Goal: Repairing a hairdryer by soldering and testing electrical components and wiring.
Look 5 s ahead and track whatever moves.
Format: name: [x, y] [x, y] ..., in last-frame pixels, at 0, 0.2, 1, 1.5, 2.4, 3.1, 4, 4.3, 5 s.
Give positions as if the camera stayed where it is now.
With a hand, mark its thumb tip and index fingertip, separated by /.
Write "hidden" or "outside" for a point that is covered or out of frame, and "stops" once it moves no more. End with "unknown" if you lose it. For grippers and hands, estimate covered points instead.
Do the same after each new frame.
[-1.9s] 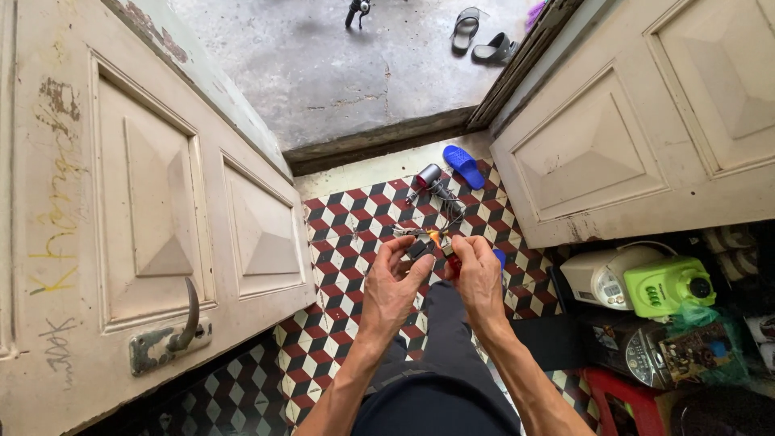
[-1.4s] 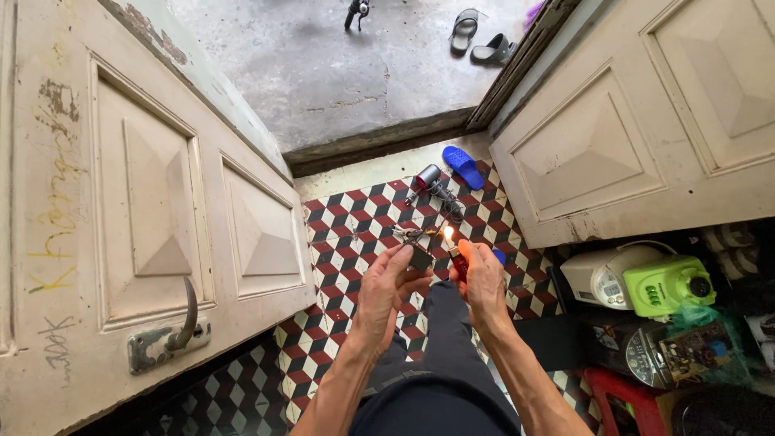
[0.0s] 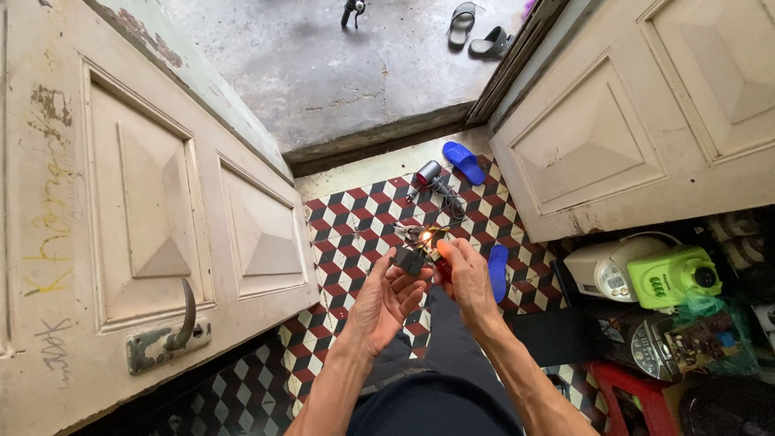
small black electrical component with wires: [409, 260] [409, 261] [417, 268] [416, 280] [381, 211] [356, 196] [361, 202] [394, 163] [536, 321]
red lighter: [442, 266] [440, 264] [467, 275] [473, 292] [437, 218] hidden [441, 189] [482, 210] outside
grey and pink hairdryer with cord: [435, 184] [435, 184] [435, 184] [435, 184] [435, 184] [396, 125] [423, 104] [501, 63] [702, 406]
left hand: [391, 254]/[414, 268] [390, 255]/[413, 270] [403, 265]/[413, 261] [426, 296]/[413, 267] [390, 208]/[380, 207] [366, 186]/[363, 196] [368, 198]/[366, 197] [404, 166]/[404, 160] [541, 344]/[552, 344]
right hand: [447, 239]/[439, 255] [445, 236]/[438, 252] [479, 243]/[461, 261] [484, 264]/[467, 281] [423, 215]/[425, 211] [421, 177]/[427, 169] [424, 181]/[428, 181] [461, 191]/[461, 194] [465, 398]/[469, 378]

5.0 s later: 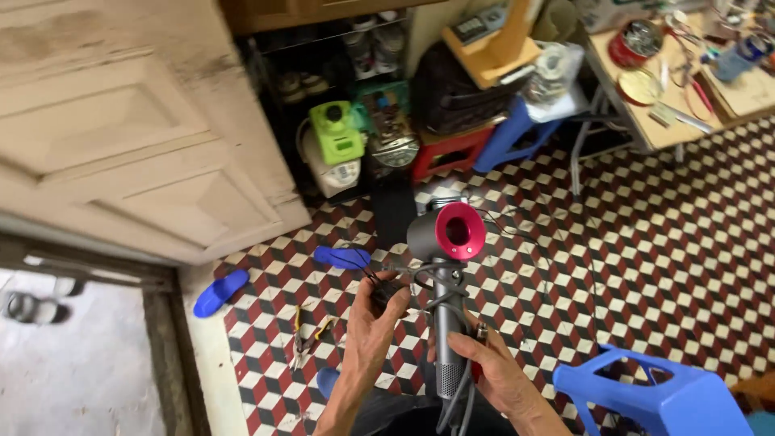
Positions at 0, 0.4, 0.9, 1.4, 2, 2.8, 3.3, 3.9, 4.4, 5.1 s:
small black electrical component with wires: [386, 292] [505, 260] [685, 169] [757, 105] outside outside outside outside outside outside
red lighter: [480, 339] [580, 315] [748, 224] outside outside outside outside outside outside outside
grey and pink hairdryer with cord: [447, 272] [507, 269] [629, 242] [706, 192] [692, 118] [671, 107] [656, 99] [648, 101] [652, 97] [673, 77]
left hand: [403, 291]/[395, 276] [529, 260]/[518, 247] [711, 175]/[693, 173] outside/[755, 106] outside outside outside outside outside outside/[762, 9]
right hand: [454, 333]/[435, 324] [564, 295]/[543, 284] [727, 205]/[716, 206] outside outside outside outside outside outside outside

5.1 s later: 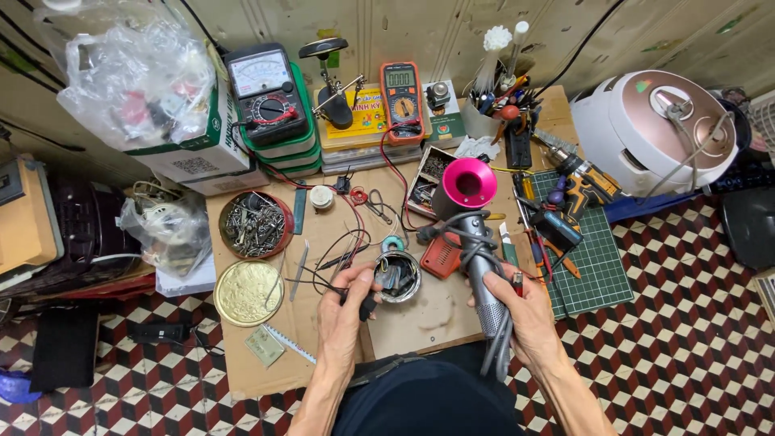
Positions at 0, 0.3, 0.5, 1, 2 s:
small black electrical component with wires: [364, 305] [383, 311] [381, 313] [376, 304] [384, 272]
red lighter: [517, 283] hidden hidden hidden [517, 257]
grey and pink hairdryer with cord: [475, 233] [471, 239] [480, 244] [482, 231] [491, 246]
left hand: [363, 275]/[370, 267] [392, 286]/[399, 282] [392, 288]/[398, 283] [392, 289]/[392, 275] [395, 266]/[392, 259]
right hand: [490, 277]/[479, 266] [502, 270]/[474, 265] [515, 271]/[482, 272] [514, 260]/[478, 266] [499, 251]/[504, 250]

